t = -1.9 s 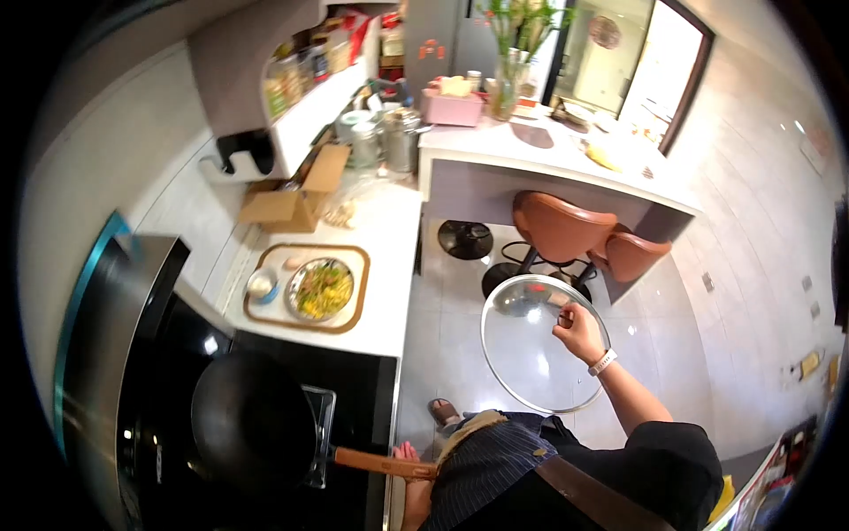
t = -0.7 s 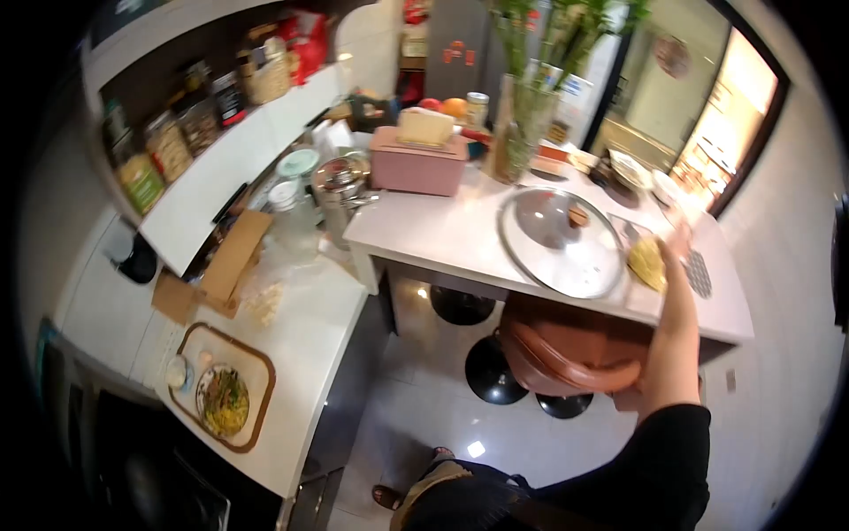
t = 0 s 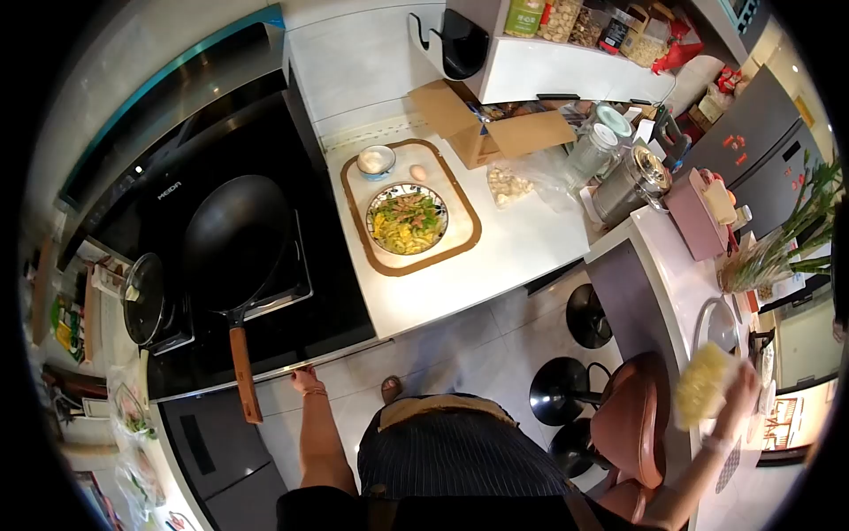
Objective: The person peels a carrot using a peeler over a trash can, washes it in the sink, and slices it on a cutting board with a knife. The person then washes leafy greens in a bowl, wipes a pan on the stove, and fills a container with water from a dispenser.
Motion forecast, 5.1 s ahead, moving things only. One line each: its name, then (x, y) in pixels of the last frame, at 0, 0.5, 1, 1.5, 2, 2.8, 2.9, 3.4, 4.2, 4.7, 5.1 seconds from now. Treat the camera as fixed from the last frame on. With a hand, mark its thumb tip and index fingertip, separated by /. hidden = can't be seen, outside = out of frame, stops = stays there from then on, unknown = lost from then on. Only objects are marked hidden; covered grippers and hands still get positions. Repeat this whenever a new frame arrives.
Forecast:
plastic bag of yellow noodles: (702, 385) (482, 244) (471, 269) (471, 269) (471, 269) (471, 269) (471, 269) (471, 269) (471, 269) (471, 269) hidden
left hand: (291, 362)/(295, 361) (298, 367)/(305, 368) (298, 396)/(311, 393) (357, 469)/(363, 468) (412, 516)/(418, 513) outside/(355, 526) outside outside outside/(251, 529) outside (154, 490)/(149, 487)
right hand: (749, 363)/(742, 364) (491, 262)/(497, 250) (425, 265)/(425, 250) (173, 228)/(155, 215) (136, 228)/(120, 217) (245, 499)/(236, 492) (245, 510)/(237, 503) (216, 510)/(211, 504) (306, 369)/(309, 369) (317, 349)/(308, 360) (297, 359)/(290, 367)

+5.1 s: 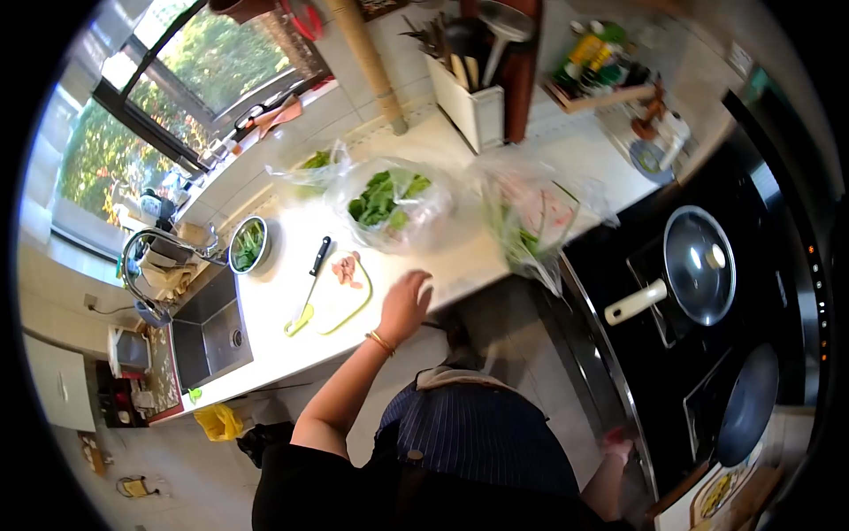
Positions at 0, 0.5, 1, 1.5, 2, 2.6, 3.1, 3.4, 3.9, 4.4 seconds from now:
carrot: hidden hidden hidden hidden hidden hidden hidden (430, 203) (374, 177) (202, 370)
left hand: (431, 293)/(428, 277) (404, 285)/(397, 281) (374, 222)/(374, 203) (379, 208)/(384, 195) (386, 237)/(383, 228) (394, 235)/(398, 220) (397, 268)/(381, 229) (383, 252)/(377, 226) (332, 239)/(326, 221) (200, 388)/(213, 375)
right hand: (631, 435)/(623, 430) (389, 241)/(385, 232) (442, 236)/(431, 230) (411, 229)/(403, 227) (409, 179)/(399, 172) (403, 223)/(402, 223) (402, 234)/(400, 231) (403, 236)/(401, 232) (384, 177)/(377, 158) (219, 382)/(201, 384)

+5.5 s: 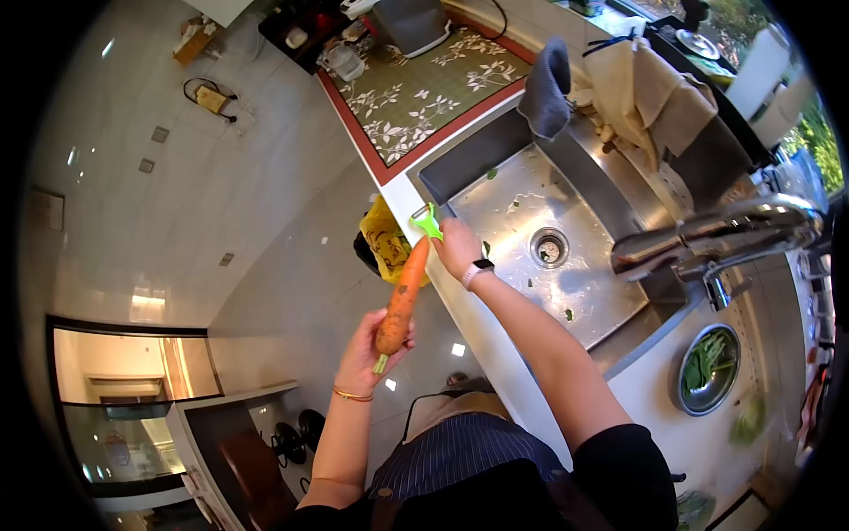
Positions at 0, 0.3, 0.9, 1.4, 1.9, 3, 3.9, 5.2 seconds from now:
carrot: (403, 297) (345, 295) (338, 246) (324, 247) (359, 254) (356, 256) (354, 254) (363, 258)
green vegetable peeler: (427, 223) (432, 214) (383, 243) (351, 239) (382, 245) (385, 244) stops
left hand: (381, 311)/(403, 311) (328, 306)/(346, 308) (331, 243)/(339, 253) (315, 244)/(326, 245) (352, 253)/(362, 253) (350, 257)/(357, 256) (349, 258)/(353, 255) (357, 263)/(362, 259)
right hand: (438, 236)/(445, 228) (435, 232)/(436, 220) (364, 232)/(370, 225) (334, 232)/(336, 232) (371, 243)/(373, 246) (370, 245)/(373, 246) (376, 241)/(377, 241) (378, 242)/(380, 244)

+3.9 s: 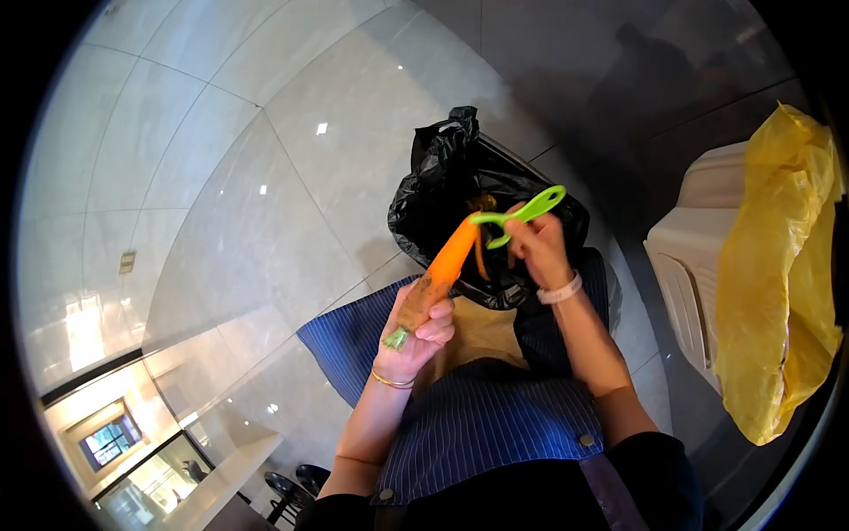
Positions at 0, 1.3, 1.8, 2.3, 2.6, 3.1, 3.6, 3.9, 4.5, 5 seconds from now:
carrot: (442, 271) (463, 275) (463, 276) (460, 273) (470, 275) (464, 269) (466, 271) (468, 270) (452, 262) (413, 268)
green vegetable peeler: (517, 214) (521, 215) (504, 233) (508, 233) (535, 202) (503, 233) (505, 242) (534, 214) (541, 211) (548, 230)
left hand: (418, 284)/(444, 279) (450, 296)/(452, 275) (462, 295)/(456, 271) (458, 291)/(443, 271) (457, 304)/(444, 281) (458, 295)/(446, 276) (443, 297)/(446, 290) (434, 305)/(439, 301) (431, 298)/(426, 276) (399, 342)/(354, 301)
right hand: (507, 221)/(505, 219) (508, 222)/(509, 226) (493, 245)/(490, 247) (491, 247)/(491, 243) (522, 206)/(524, 208) (492, 241)/(491, 244) (488, 248)/(486, 251) (519, 219)/(521, 225) (526, 216)/(529, 218) (524, 241)/(532, 236)

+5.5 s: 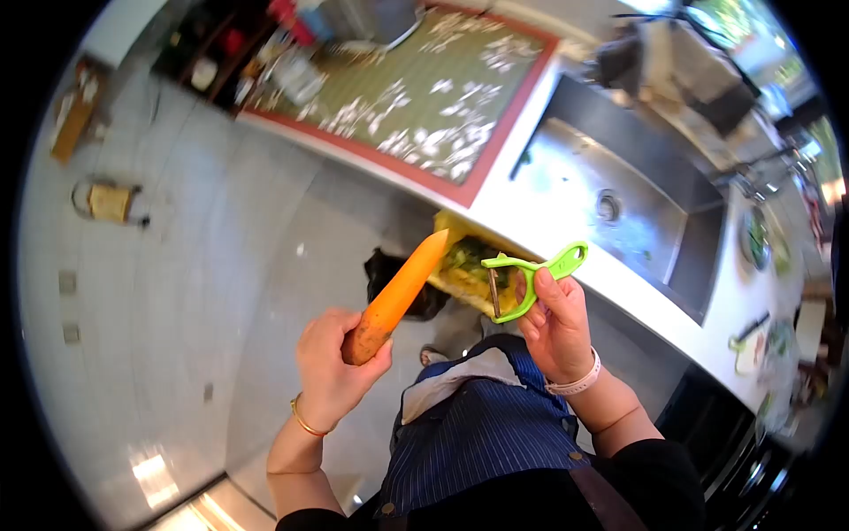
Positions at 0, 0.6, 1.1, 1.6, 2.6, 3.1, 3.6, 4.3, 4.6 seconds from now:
carrot: (395, 299) (654, 259) (701, 271) (702, 257) (714, 246) (697, 258) (721, 241) (714, 229) (714, 230)
green vegetable peeler: (535, 275) (755, 318) (767, 180) (737, 212) (785, 199) (761, 140) (751, 126) stops
chrome faucet lever: hidden (792, 213) (750, 194) (758, 189) stops
left hand: (381, 343)/(357, 321) (637, 290)/(631, 269) (700, 300)/(694, 289) (702, 286)/(694, 276) (713, 269)/(708, 255) (700, 282)/(692, 272) (721, 264)/(719, 251) (727, 243)/(723, 231) (725, 238)/(716, 237)
right hand: (546, 267)/(523, 283) (754, 311)/(748, 305) (765, 175)/(760, 176) (742, 209)/(732, 202) (782, 192)/(780, 197) (761, 139)/(758, 137) (762, 208)/(758, 209) (707, 202)/(704, 202) (712, 193)/(710, 195)

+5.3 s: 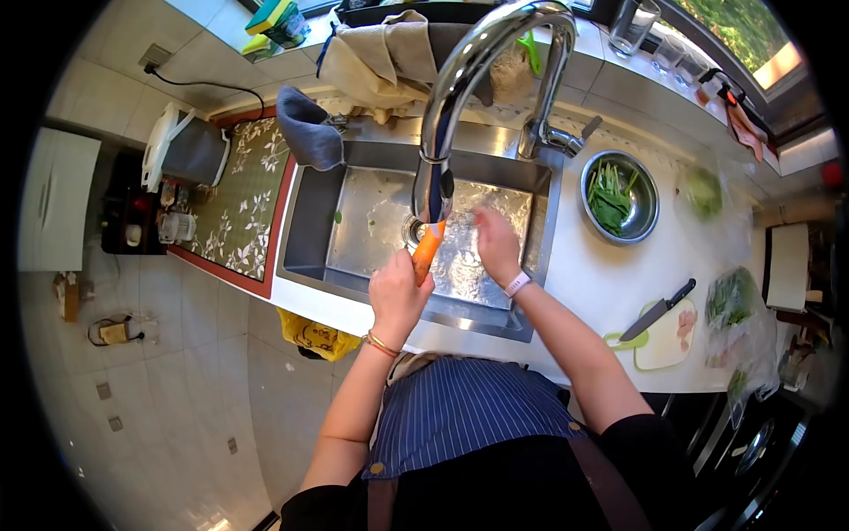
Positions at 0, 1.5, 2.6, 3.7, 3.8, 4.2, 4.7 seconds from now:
carrot: (426, 252) (538, 299) (663, 332) (679, 337) stops
black-handled kitchen knife: (658, 309) (648, 303) (624, 330) (724, 362) (719, 364) (717, 379) (610, 189)
left hand: (427, 275)/(409, 268) (514, 319)/(500, 304) (646, 355)/(643, 346) (748, 350)/(741, 341) (750, 346)/(744, 337) (752, 324)/(748, 313) (449, 244)/(452, 244)
right hand: (479, 223)/(477, 218) (678, 303)/(678, 296) (650, 363)/(655, 366) (735, 377)/(729, 373) (733, 380)/(727, 376) (729, 390)/(724, 388) (654, 255)/(650, 242)

